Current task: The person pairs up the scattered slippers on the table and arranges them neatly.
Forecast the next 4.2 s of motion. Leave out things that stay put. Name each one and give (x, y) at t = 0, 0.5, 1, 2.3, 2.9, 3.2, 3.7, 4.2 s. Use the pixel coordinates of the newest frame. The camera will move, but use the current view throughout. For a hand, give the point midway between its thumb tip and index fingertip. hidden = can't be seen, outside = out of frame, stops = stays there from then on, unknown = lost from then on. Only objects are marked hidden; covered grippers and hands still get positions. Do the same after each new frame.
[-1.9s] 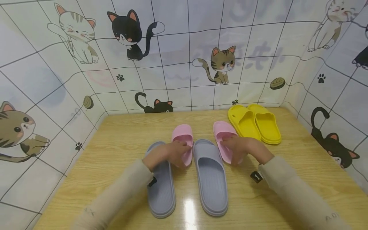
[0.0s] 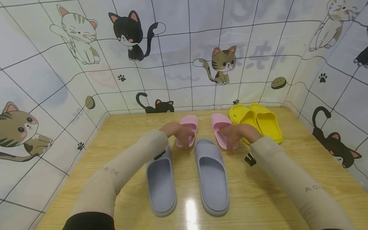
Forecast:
pink slipper: (187, 130) (190, 127) (194, 124) (198, 122) stops
left hand: (193, 144) (197, 139) (202, 136) (206, 137) (204, 136) (206, 136) (206, 137) (209, 137)

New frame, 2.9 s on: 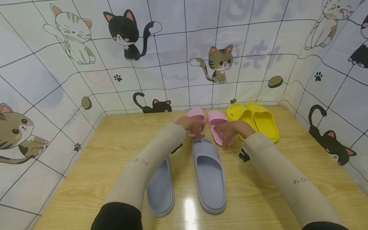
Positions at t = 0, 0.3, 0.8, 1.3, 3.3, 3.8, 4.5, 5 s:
gray slipper: (209, 174) (208, 175) (206, 179) stops
right hand: (221, 137) (221, 137) (221, 136) (220, 136) (218, 132) (218, 132) (212, 137) (207, 149)

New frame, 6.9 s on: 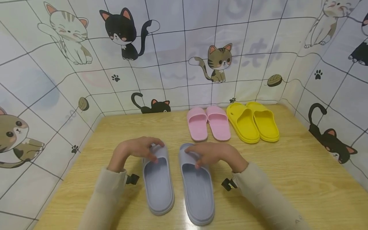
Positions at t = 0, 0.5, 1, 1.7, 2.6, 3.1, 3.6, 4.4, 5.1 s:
gray slipper: (158, 177) (158, 175) (158, 172) (159, 166) (160, 165) (159, 164) (159, 162) (157, 153) (156, 149)
gray slipper: (197, 181) (191, 174) (188, 168) (184, 162) (184, 161) (183, 161) (183, 158) (181, 150) (178, 144)
left hand: (164, 154) (163, 152) (164, 150) (164, 146) (166, 167) (170, 180) (169, 181) (167, 167) (166, 164)
right hand: (193, 159) (187, 153) (185, 149) (185, 145) (181, 171) (186, 181) (184, 178) (181, 167) (180, 163)

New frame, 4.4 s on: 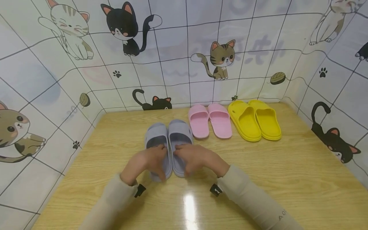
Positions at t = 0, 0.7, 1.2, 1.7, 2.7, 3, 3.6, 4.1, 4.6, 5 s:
gray slipper: (158, 150) (157, 145) (157, 145) (157, 144) (156, 137) (156, 136) (155, 133) stops
gray slipper: (182, 147) (179, 142) (179, 141) (179, 140) (178, 135) (178, 134) (177, 133) (177, 132) stops
left hand: (168, 164) (167, 161) (167, 160) (167, 160) (165, 152) (165, 151) (165, 148) stops
right hand: (182, 164) (180, 160) (179, 159) (178, 160) (176, 153) (175, 151) (175, 149) stops

